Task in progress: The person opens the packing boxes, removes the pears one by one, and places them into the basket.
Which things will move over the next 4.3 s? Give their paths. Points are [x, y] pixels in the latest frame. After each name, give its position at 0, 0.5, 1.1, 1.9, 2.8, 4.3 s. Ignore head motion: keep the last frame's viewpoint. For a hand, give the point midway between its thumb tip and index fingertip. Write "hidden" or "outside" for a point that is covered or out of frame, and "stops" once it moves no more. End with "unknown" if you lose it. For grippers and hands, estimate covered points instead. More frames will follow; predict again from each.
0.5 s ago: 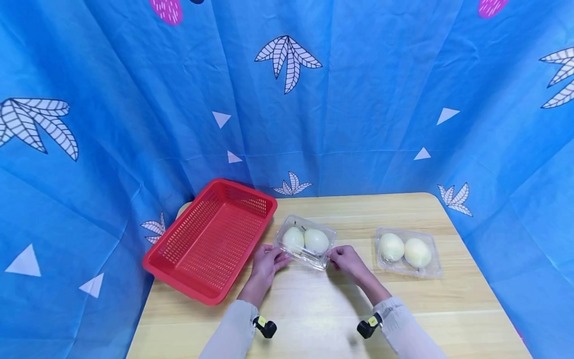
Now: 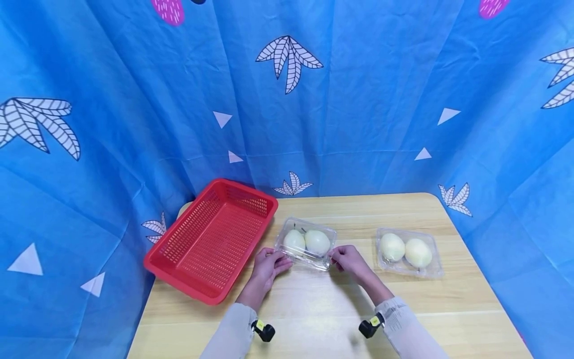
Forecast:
right hand: [327, 258] [329, 256] [332, 247] [334, 243] [334, 225] [331, 212]

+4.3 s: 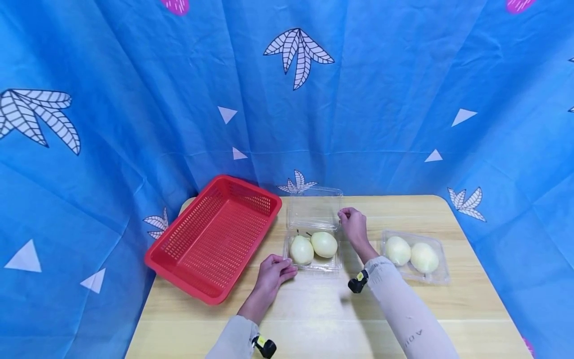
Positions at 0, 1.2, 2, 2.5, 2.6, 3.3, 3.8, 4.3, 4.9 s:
left hand: [284, 261] [287, 262] [286, 262] [287, 261] [287, 261] [287, 262] [285, 261] [286, 252] [298, 247]
right hand: [336, 213] [334, 225] [335, 228] [337, 238] [336, 240] [338, 246] stops

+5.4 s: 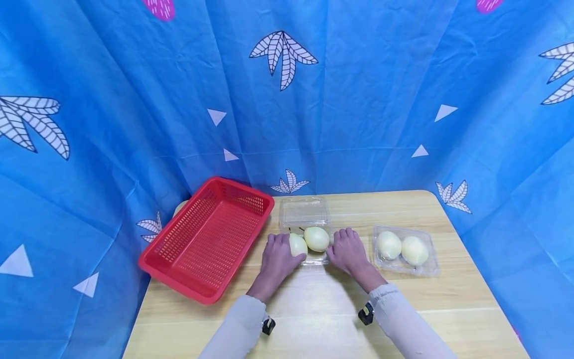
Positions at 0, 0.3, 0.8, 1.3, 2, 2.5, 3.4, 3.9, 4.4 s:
pale yellow pear: [296, 246] [296, 245] [297, 245] [295, 243] [293, 236] [291, 234] [274, 213] [261, 202] [243, 196]
left hand: [292, 246] [294, 246] [294, 246] [292, 244] [292, 238] [290, 234] [273, 212] [259, 200] [241, 194]

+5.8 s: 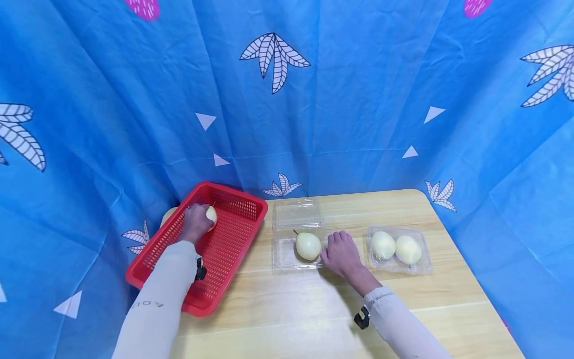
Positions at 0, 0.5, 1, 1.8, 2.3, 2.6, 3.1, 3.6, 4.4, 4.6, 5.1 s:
left hand: [207, 217] [210, 216] [208, 217] [229, 206] [249, 218] [259, 226] [275, 236] [290, 242] [304, 246] stops

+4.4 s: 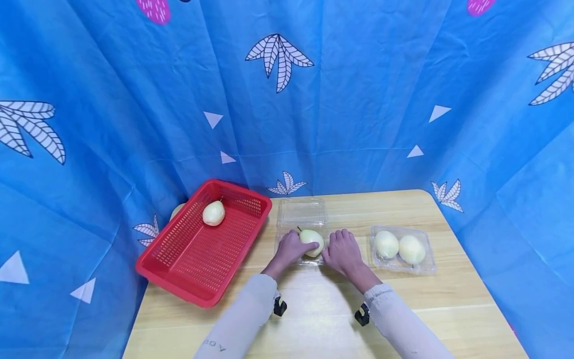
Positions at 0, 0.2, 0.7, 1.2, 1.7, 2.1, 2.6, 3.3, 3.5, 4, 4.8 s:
pale yellow pear: [311, 242] [311, 242] [311, 242] [307, 238] [303, 231] [299, 227] [290, 217] [267, 203] [260, 202] [244, 203] [235, 210]
left hand: [307, 243] [309, 243] [309, 239] [304, 236] [302, 231] [298, 226] [291, 219] [265, 203] [258, 202] [243, 202] [234, 211]

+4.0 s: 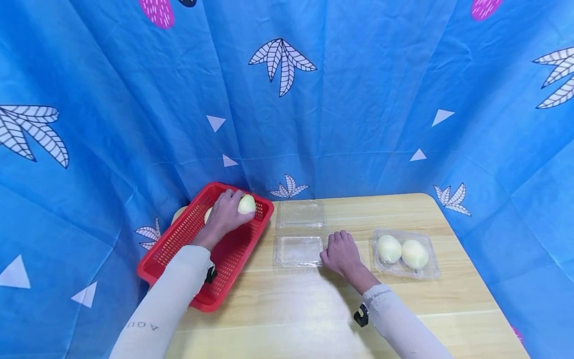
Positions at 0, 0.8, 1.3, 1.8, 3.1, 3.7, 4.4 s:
pale yellow pear: [246, 206] [237, 213] [239, 216] [239, 219] stops
left hand: [245, 206] [236, 214] [238, 217] [238, 218] [239, 216] [236, 211] [241, 213]

